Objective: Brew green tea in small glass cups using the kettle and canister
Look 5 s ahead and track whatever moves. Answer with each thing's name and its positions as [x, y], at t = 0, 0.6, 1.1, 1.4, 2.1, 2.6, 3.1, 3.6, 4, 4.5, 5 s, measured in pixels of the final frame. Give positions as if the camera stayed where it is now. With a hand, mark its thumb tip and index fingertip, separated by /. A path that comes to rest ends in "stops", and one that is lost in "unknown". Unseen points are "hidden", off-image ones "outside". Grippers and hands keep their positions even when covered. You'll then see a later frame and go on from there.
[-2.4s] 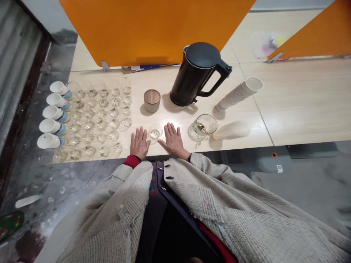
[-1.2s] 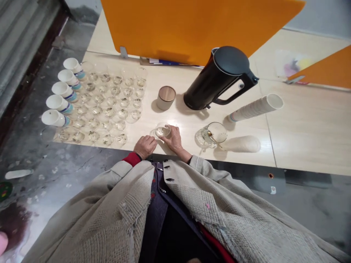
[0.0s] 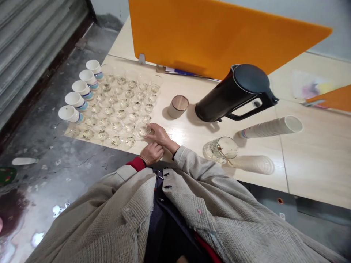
small clear cup: hidden hidden hidden hidden [271, 167] [299, 171] [174, 139] [172, 137] [173, 139] [172, 139] [170, 135]
left hand: [163, 152]/[160, 154] [162, 150]/[159, 152] [163, 146]/[163, 144] stops
right hand: [144, 136]/[145, 125] [153, 137]/[152, 126] [244, 157]/[244, 150] [263, 165]/[268, 159] [259, 165]/[255, 166] [280, 167]/[267, 163] [177, 141]/[175, 143] [173, 142]/[169, 141] [184, 133]/[184, 125] [175, 138]/[183, 122] [170, 144]/[175, 122]

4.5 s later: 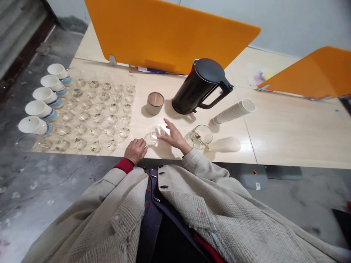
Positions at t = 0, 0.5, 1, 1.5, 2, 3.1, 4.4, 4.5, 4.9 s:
ceramic tea canister: [154, 107] [154, 107] [153, 106] [159, 110] [169, 143] [152, 150] [155, 149] stops
round wooden canister lid: [156, 99] [156, 99] [154, 99] [161, 104] [173, 141] [154, 147] [171, 143] [173, 142] [175, 142]
left hand: [147, 147]/[146, 144] [146, 147]/[146, 144] [146, 147]/[146, 144] [146, 147]/[146, 144] [147, 147]/[147, 144] [155, 155]/[152, 140] [158, 158]/[151, 140] stops
right hand: [156, 135]/[162, 118] [153, 141]/[154, 119] [149, 108]/[158, 91] [157, 111]/[163, 97] [166, 146]/[174, 129] [145, 154]/[155, 136] [167, 146]/[175, 135] [170, 148]/[177, 139] [199, 147]/[202, 148]

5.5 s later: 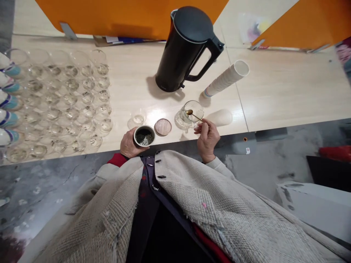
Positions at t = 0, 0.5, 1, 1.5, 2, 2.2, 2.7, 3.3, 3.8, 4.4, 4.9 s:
long gold spoon: [196, 117] [157, 135] [152, 139] [153, 138] [153, 137] [153, 138] [153, 137] [154, 131] [157, 111] [146, 114] [146, 117]
right hand: [205, 122]/[201, 121] [171, 139]/[163, 141] [161, 141]/[153, 143] [160, 141]/[153, 143] [161, 140]/[153, 143] [160, 142]/[153, 144] [158, 140]/[153, 142] [171, 125]/[167, 128] [176, 116]/[169, 116] [159, 122]/[151, 120] [156, 123]/[149, 122]

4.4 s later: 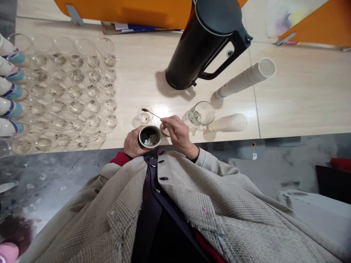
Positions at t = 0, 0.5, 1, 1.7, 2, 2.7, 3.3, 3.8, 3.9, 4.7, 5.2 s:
ceramic tea canister: [149, 137] [149, 137] [149, 137] [148, 137] [148, 137] [149, 137] [149, 137] [146, 139] [146, 138] [145, 138] [152, 91]
round wooden canister lid: [166, 130] [166, 130] [166, 130] [166, 130] [166, 130] [169, 127] [163, 131] [144, 138] [145, 137] [152, 139] [156, 84]
long gold spoon: [154, 114] [153, 118] [153, 118] [224, 114] [210, 116] [205, 123] stops
right hand: [166, 124]/[158, 122] [163, 124]/[156, 123] [165, 123]/[158, 122] [238, 122]/[229, 120] [220, 119]/[215, 119] [170, 136]/[172, 124] [159, 140]/[163, 116] [141, 149]/[142, 127] [140, 149]/[142, 127] [146, 147]/[149, 123] [151, 94]/[157, 67]

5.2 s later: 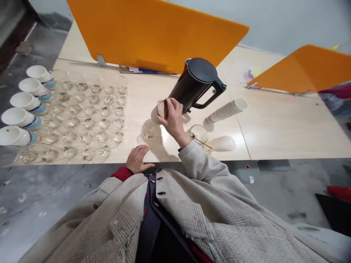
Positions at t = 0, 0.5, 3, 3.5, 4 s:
ceramic tea canister: [159, 114] [148, 107] stops
round wooden canister lid: [163, 110] [149, 103] [151, 101] stops
black electric kettle: [194, 84] [194, 84] [192, 89] [192, 97] [210, 91]
left hand: [155, 165]/[151, 148] [154, 165]/[152, 149] [144, 146]/[144, 137] stops
right hand: [156, 116]/[162, 97] [145, 110]/[147, 95] [202, 90]/[199, 100] [201, 100]/[199, 110] [226, 102]/[219, 118]

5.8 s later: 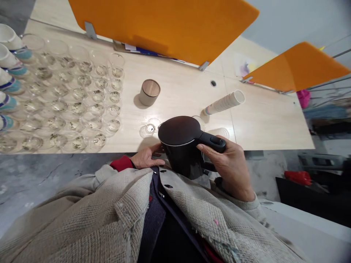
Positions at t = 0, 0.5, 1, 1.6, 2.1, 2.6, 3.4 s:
black electric kettle: [182, 144] [180, 143] [181, 143] [222, 127] [226, 72] [210, 77] [197, 80]
left hand: [165, 164]/[171, 146] [166, 163]/[170, 145] [166, 163]/[171, 146] [153, 146]/[155, 142] [138, 132]/[141, 128] stops
right hand: [196, 144]/[202, 146] [192, 141]/[202, 146] [193, 142]/[200, 144] [250, 144]/[254, 164] [253, 84]/[245, 102] unknown

